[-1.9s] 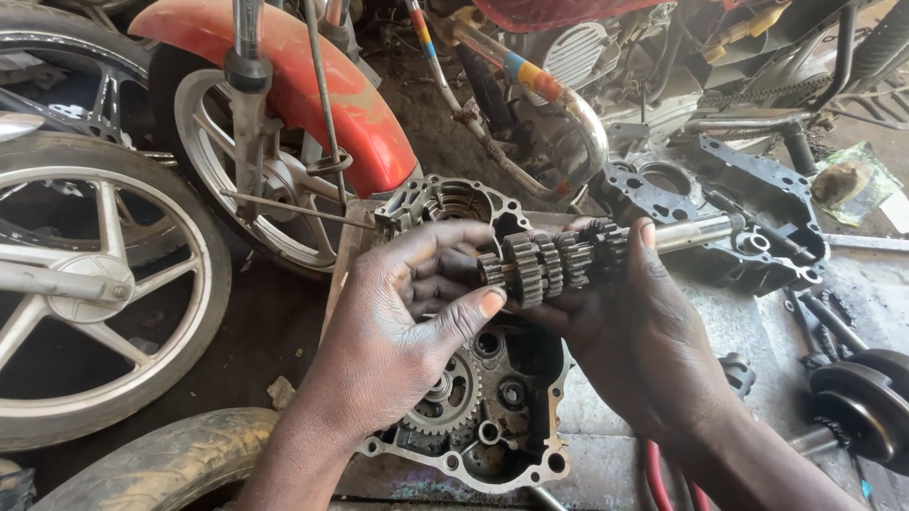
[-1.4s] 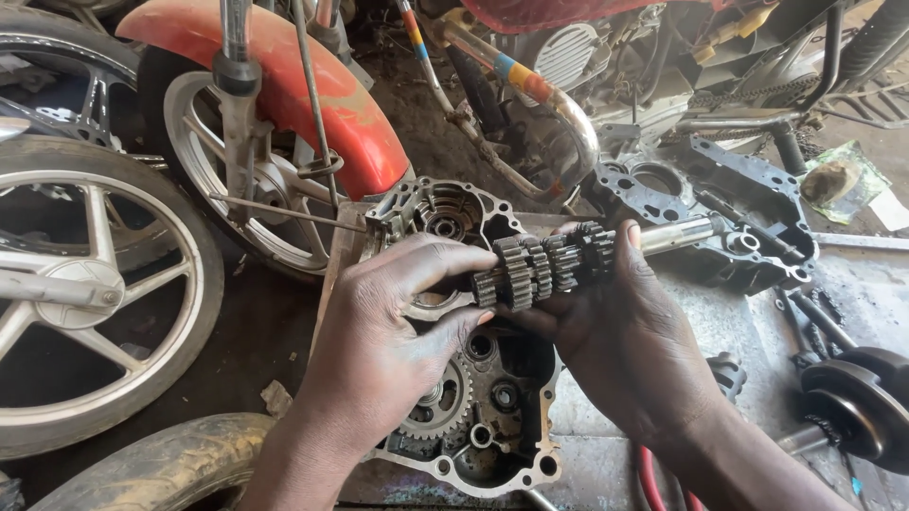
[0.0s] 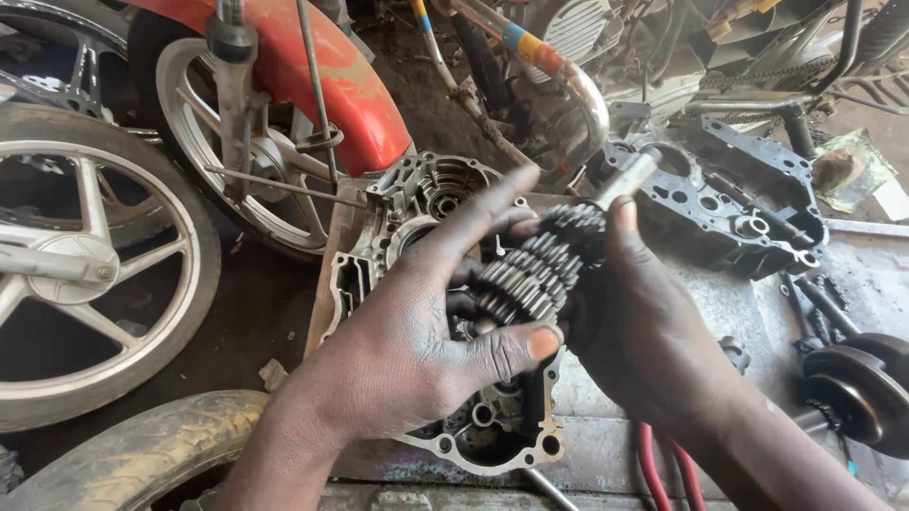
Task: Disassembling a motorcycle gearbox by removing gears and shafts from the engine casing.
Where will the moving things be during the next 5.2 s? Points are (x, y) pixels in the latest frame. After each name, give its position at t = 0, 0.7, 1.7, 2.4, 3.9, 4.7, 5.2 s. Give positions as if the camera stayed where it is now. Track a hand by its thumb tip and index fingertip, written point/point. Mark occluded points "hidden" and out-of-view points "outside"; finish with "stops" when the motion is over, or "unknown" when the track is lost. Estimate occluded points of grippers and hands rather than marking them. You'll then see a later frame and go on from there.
transmission shaft with gears: (561, 248) (499, 239) (408, 217) (411, 220) (404, 214) (401, 224) (426, 237)
small steel pinion gear: (496, 311) hidden hidden hidden hidden (524, 292) (496, 319)
thin metal washer: hidden hidden hidden hidden (522, 257) (513, 265) (481, 258)
left hand: (555, 343)/(539, 167) (524, 345)/(526, 219) (455, 253)/(436, 206) (461, 259)/(443, 225) (454, 201)/(458, 191) (383, 187)/(422, 173) (397, 197)/(465, 191)
right hand: (625, 203)/(512, 232) (567, 239)/(490, 248) (488, 384)/(543, 409) (504, 337)/(477, 314) (534, 270)/(545, 267) (500, 324)/(537, 276) (491, 367)/(490, 278)

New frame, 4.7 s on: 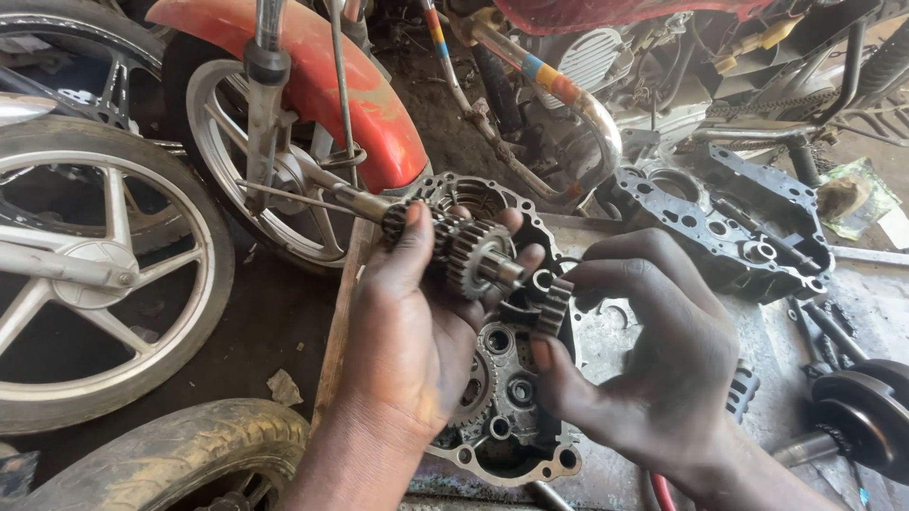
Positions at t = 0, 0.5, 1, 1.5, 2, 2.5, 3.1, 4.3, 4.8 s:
transmission shaft with gears: (433, 238) (455, 251) (468, 252) (474, 256) (495, 264) (499, 264) (482, 254) (490, 265) (493, 268)
small steel pinion gear: (554, 305) (531, 329) (540, 305) (522, 317) (534, 308) (534, 315) (614, 285) hidden hidden
thin metal washer: (544, 280) (518, 272) (534, 250) (517, 267) (520, 265) (513, 262) (508, 259) hidden hidden
left hand: (419, 203)/(454, 192) (429, 213)/(492, 209) (437, 220)/(491, 209) (439, 228)/(482, 210) (458, 238)/(504, 230) (467, 238)/(523, 218) (437, 229)/(499, 201) (470, 233)/(514, 221) (475, 234)/(525, 239)
right hand: (533, 334)/(565, 291) (528, 373)/(524, 291) (532, 335)/(530, 268) (521, 344)/(518, 279) (529, 347)/(534, 272) (517, 345)/(534, 279) (579, 303)/(576, 259) (543, 300)/(553, 252) (550, 316)/(544, 263)

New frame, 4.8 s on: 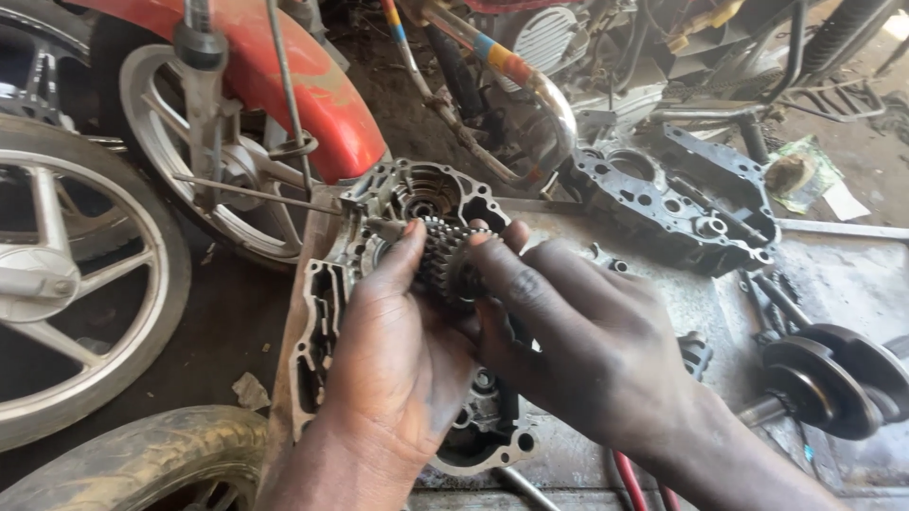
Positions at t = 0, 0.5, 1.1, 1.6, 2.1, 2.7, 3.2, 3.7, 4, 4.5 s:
transmission shaft with gears: (440, 255) (436, 256) (431, 257) (416, 242) (415, 250) (426, 252) (419, 254) (414, 253) (410, 251) (386, 234)
small steel pinion gear: hidden (526, 332) (539, 338) (550, 343) (556, 294) (511, 309) (481, 281) (481, 286) stops
left hand: (420, 221)/(472, 224) (415, 218)/(463, 207) (412, 221)/(448, 206) (404, 223)/(450, 215) (382, 222)/(435, 193) (406, 229)/(488, 228) (388, 230)/(453, 216) (387, 231)/(456, 217) (389, 232)/(462, 228) (330, 210)/(435, 192)
right hand: (493, 302)/(482, 247) (480, 306)/(476, 270) (475, 323)/(484, 286) (475, 320)/(491, 292) (558, 332)/(505, 276) (467, 354)/(485, 272) (473, 326)/(485, 245) (476, 324)/(485, 256) (467, 327)/(498, 266) (472, 320)/(478, 281)

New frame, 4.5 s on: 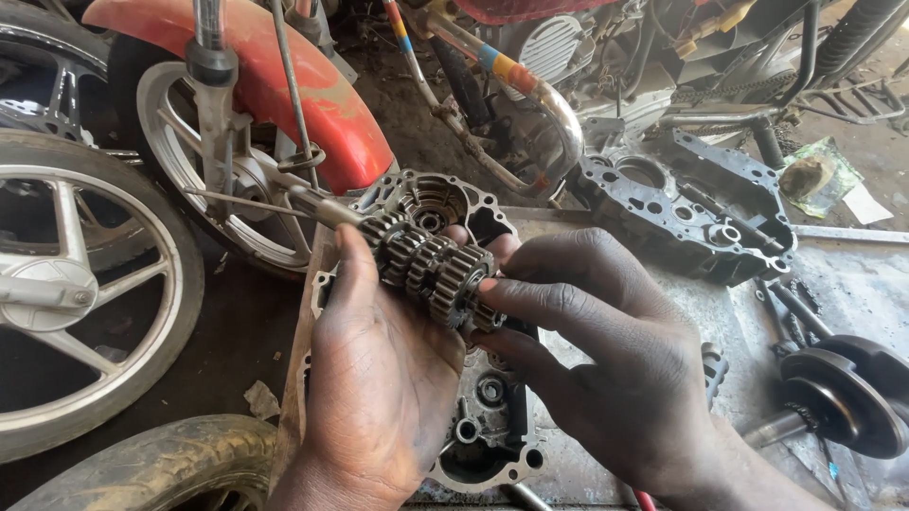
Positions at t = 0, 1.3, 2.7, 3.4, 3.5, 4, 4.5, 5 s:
transmission shaft with gears: (392, 248) (387, 242) (391, 247) (361, 227) (334, 218) (274, 222) (425, 203) (543, 256)
small steel pinion gear: (486, 307) (499, 286) (494, 294) (473, 277) (455, 267) (378, 268) hidden hidden
left hand: (337, 225)/(441, 205) (350, 230)/(404, 196) (352, 238)/(390, 212) (332, 217)/(379, 175) (309, 208)/(348, 190) (261, 224)/(279, 198) (441, 206)/(458, 177) (350, 199)/(335, 183)
right hand: (479, 337)/(484, 297) (493, 320)/(516, 269) (484, 339)/(501, 274) (483, 300)/(497, 264) (509, 265)/(523, 236) (487, 264)/(515, 223) (472, 215)/(443, 244) (496, 218)/(475, 230)

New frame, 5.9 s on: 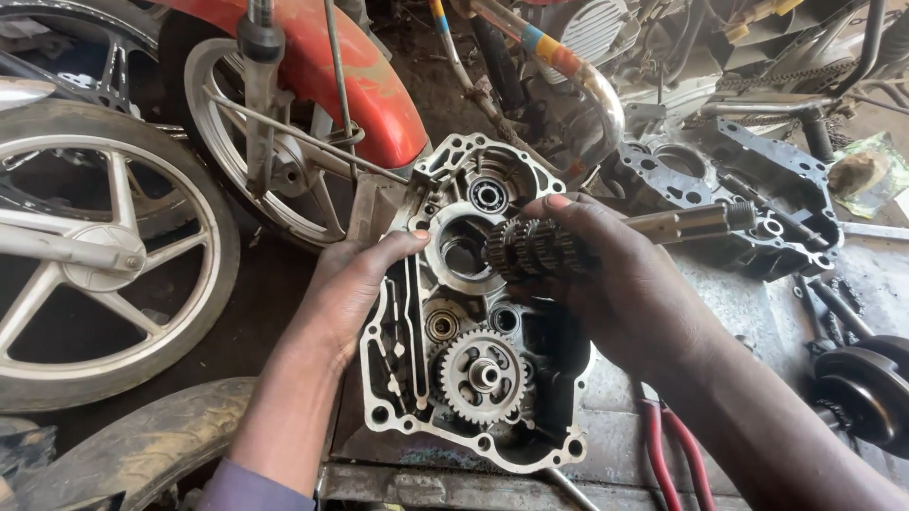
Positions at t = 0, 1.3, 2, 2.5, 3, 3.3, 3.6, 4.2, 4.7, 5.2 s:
transmission shaft with gears: (596, 238) (562, 296) (556, 294) (557, 292) (570, 294) (553, 304) (544, 304) (545, 305) (554, 312) (568, 318)
left hand: (425, 236)/(429, 224) (449, 214)/(446, 225) (439, 216)/(441, 219) (438, 215)/(441, 226) (441, 214)/(430, 236) (445, 212)/(440, 227) (441, 216)/(438, 215) (438, 220)/(437, 215) stops
right hand: (552, 206)/(525, 214) (491, 288)/(501, 276) (511, 261)/(509, 271) (540, 251)/(524, 269) (514, 262)/(507, 283) (482, 282)/(500, 308) (471, 289)/(489, 305) (468, 287)/(485, 309) (487, 319)/(489, 310) (507, 337)/(503, 298)

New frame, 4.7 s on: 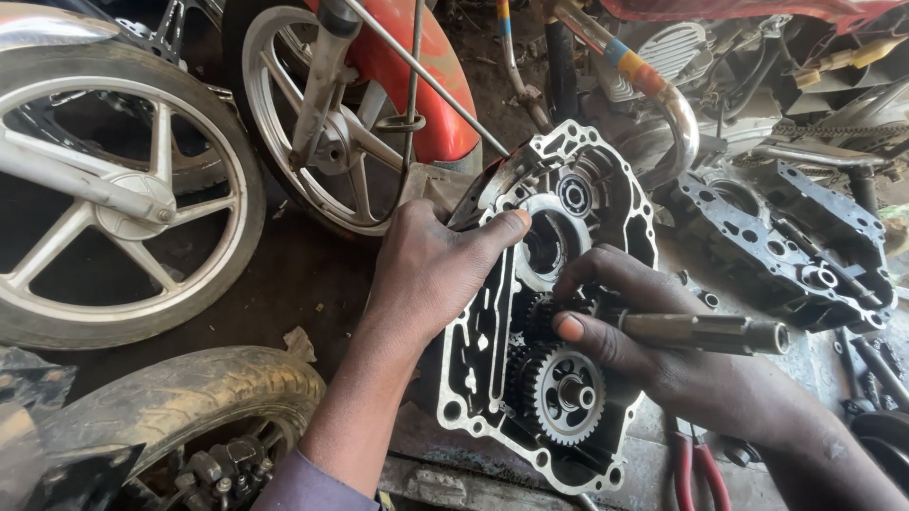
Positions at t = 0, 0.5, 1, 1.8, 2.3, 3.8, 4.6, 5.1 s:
transmission shaft with gears: (631, 326) (639, 335) (644, 331) (647, 331) (645, 335) (640, 337) (659, 318) (665, 336)
crankcase half with large gear: (544, 308) (543, 310) (542, 309) (540, 311) (537, 312) (534, 309) (543, 305) (565, 308)
left hand: (521, 214)/(515, 215) (520, 216)/(517, 228) (517, 215)/(515, 206) (515, 218)/(491, 246) (511, 222)/(482, 246) (505, 220)/(502, 216) (526, 222)/(516, 202) (560, 223)/(497, 254)
right hand: (562, 323)/(555, 314) (574, 344)/(565, 305) (572, 315)/(566, 305) (579, 308)/(576, 302) (580, 321)/(576, 306) (575, 339)/(594, 305) (591, 337)/(601, 302) (595, 352)/(586, 309)

